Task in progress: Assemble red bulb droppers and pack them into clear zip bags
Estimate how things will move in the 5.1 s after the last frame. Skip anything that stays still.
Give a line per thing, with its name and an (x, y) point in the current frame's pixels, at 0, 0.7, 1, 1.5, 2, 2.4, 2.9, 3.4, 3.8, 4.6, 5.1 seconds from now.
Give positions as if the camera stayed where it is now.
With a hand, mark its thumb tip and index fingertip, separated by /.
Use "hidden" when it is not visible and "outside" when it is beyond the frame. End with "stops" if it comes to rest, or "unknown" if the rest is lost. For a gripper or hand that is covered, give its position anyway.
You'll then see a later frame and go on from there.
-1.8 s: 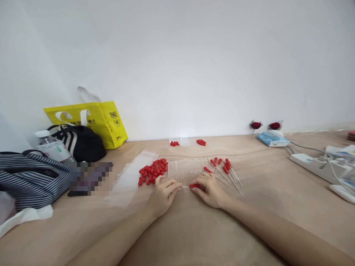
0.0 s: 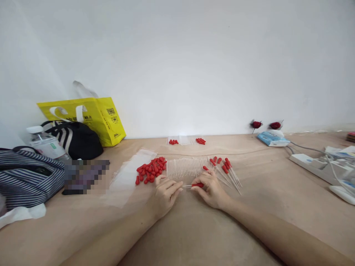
red rubber bulb: (197, 185) (198, 188) (198, 177) (223, 154) (222, 159) hidden hidden hidden hidden hidden hidden
clear glass dropper tube: (185, 186) (185, 190) (186, 184) (229, 166) hidden hidden hidden hidden hidden hidden hidden
assembled red bulb dropper: (206, 169) (206, 169) (206, 169) (206, 169) (206, 169) (207, 170) (212, 165) (216, 161) hidden hidden hidden
left hand: (181, 189)/(185, 186) (181, 190)/(184, 192) (181, 187)/(185, 189) (184, 189)/(186, 186) (183, 188)/(186, 190) (183, 189)/(185, 192) (183, 188)/(185, 191) (183, 188)/(185, 191) (183, 188)/(184, 190) (165, 172)/(165, 172) (165, 162)/(165, 162)
right hand: (192, 187)/(194, 190) (193, 190)/(194, 191) (193, 185)/(195, 179) (220, 158)/(224, 150) (216, 163)/(221, 164) (213, 179)/(222, 174) (217, 173)/(226, 176) (223, 167)/(230, 171) (214, 165)/(218, 168) (214, 166)/(216, 168) (212, 164)/(216, 171)

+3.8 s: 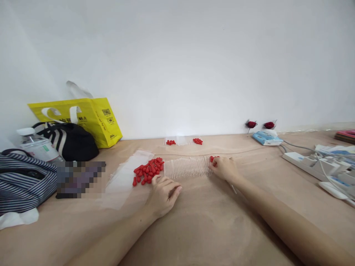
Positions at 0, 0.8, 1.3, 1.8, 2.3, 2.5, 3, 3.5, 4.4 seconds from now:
red rubber bulb: hidden hidden hidden (168, 168) (175, 186) (175, 186) (174, 186) (180, 196) (178, 195)
clear glass dropper tube: hidden hidden (206, 162) (194, 181) (188, 185) (188, 184) (185, 188) (189, 195) (189, 194)
left hand: (180, 188)/(181, 190) (162, 173)/(162, 172) (162, 163)/(163, 163) (167, 168)/(168, 168) (177, 187)/(179, 187) (177, 188)/(179, 188) (176, 186)/(179, 189) (181, 196)/(183, 199) (182, 197)/(181, 199)
right hand: (211, 164)/(215, 167) (211, 166)/(213, 168) (209, 163)/(213, 170) (200, 182)/(199, 184) (195, 187)/(189, 188) (194, 186)/(189, 187) (191, 192)/(185, 193) (193, 195)/(190, 198) (192, 195)/(189, 196)

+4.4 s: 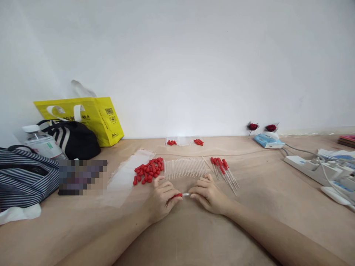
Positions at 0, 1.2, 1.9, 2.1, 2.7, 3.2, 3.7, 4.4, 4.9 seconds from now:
red rubber bulb: (177, 195) (210, 161) stops
clear glass dropper tube: (189, 194) (215, 170) stops
red rubber bulb: hidden hidden hidden hidden hidden (174, 178) (179, 192) (178, 189) (180, 187)
clear glass dropper tube: (206, 163) hidden hidden hidden (192, 192) (193, 191) (190, 190) (193, 189) (190, 187)
left hand: (182, 197)/(181, 199) (175, 191)/(177, 187) (174, 189)/(175, 185) (163, 178)/(163, 177) (155, 165)/(151, 170) (173, 180)/(173, 183) (180, 192)/(183, 194) (179, 189)/(181, 191) (180, 188)/(182, 189)
right hand: (192, 196)/(189, 196) (213, 168)/(212, 167) (212, 166)/(211, 167) (212, 165)/(212, 166) (205, 189)/(206, 191) (198, 194)/(201, 189) (193, 191)/(191, 191) (196, 188)/(197, 190) (194, 189)/(191, 191)

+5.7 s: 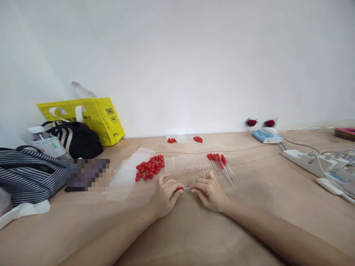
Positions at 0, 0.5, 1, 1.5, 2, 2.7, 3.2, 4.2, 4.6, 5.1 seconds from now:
red rubber bulb: (180, 188) (182, 191) (182, 190) (203, 156) stops
clear glass dropper tube: (190, 189) (190, 191) (189, 190) (209, 164) stops
left hand: (181, 189)/(183, 193) (183, 191)/(185, 195) (183, 190)/(185, 194) (179, 185)/(181, 177) (179, 187)/(180, 187) (180, 188)/(181, 189) (180, 188)/(180, 189) (160, 166)/(160, 168) (160, 156)/(160, 156) (171, 174)/(171, 174)
right hand: (194, 190)/(191, 193) (192, 191)/(189, 194) (192, 189)/(188, 192) (210, 164)/(209, 161) (209, 160)/(208, 161) (233, 192)/(242, 184) (227, 183)/(235, 178) (198, 178)/(205, 180) (196, 181)/(203, 184) (206, 161)/(207, 163)

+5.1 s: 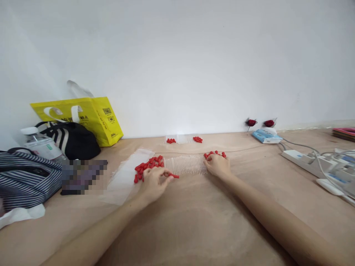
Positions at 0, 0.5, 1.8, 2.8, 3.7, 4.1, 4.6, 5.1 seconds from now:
red rubber bulb: (174, 175) (179, 189) (178, 187) (178, 190) (205, 157) stops
clear glass dropper tube: hidden hidden (188, 189) (190, 189) (210, 166) stops
left hand: (171, 176)/(170, 175) (180, 190)/(183, 189) (179, 187)/(181, 190) (182, 191)/(183, 194) (178, 189)/(180, 186) (178, 190)/(179, 188) (179, 191)/(180, 190) (143, 163)/(142, 165)
right hand: (206, 162)/(207, 164) (205, 162)/(205, 163) (192, 189)/(190, 192) (190, 190)/(189, 191) (214, 161)/(213, 162) (208, 160)/(210, 163) (205, 162)/(205, 164) (202, 187)/(205, 192)

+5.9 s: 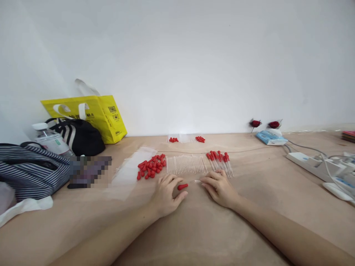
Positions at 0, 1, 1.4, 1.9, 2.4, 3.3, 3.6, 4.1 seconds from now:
red rubber bulb: (183, 186) (179, 181) (182, 187) (182, 188) (180, 184) (203, 157) stops
clear glass dropper tube: (202, 183) (189, 184) (191, 187) (191, 188) (191, 184) (208, 166) stops
left hand: (185, 193)/(184, 184) (182, 181)/(183, 183) (184, 187)/(185, 190) (185, 188)/(186, 192) (182, 184)/(185, 181) (181, 187)/(183, 187) (181, 188)/(184, 183) (158, 165)/(157, 162)
right hand: (205, 184)/(199, 183) (193, 187)/(189, 188) (198, 187)/(191, 189) (193, 187)/(189, 190) (196, 184)/(194, 185) (206, 159)/(208, 165) (207, 162)/(206, 166) (206, 172)/(204, 174)

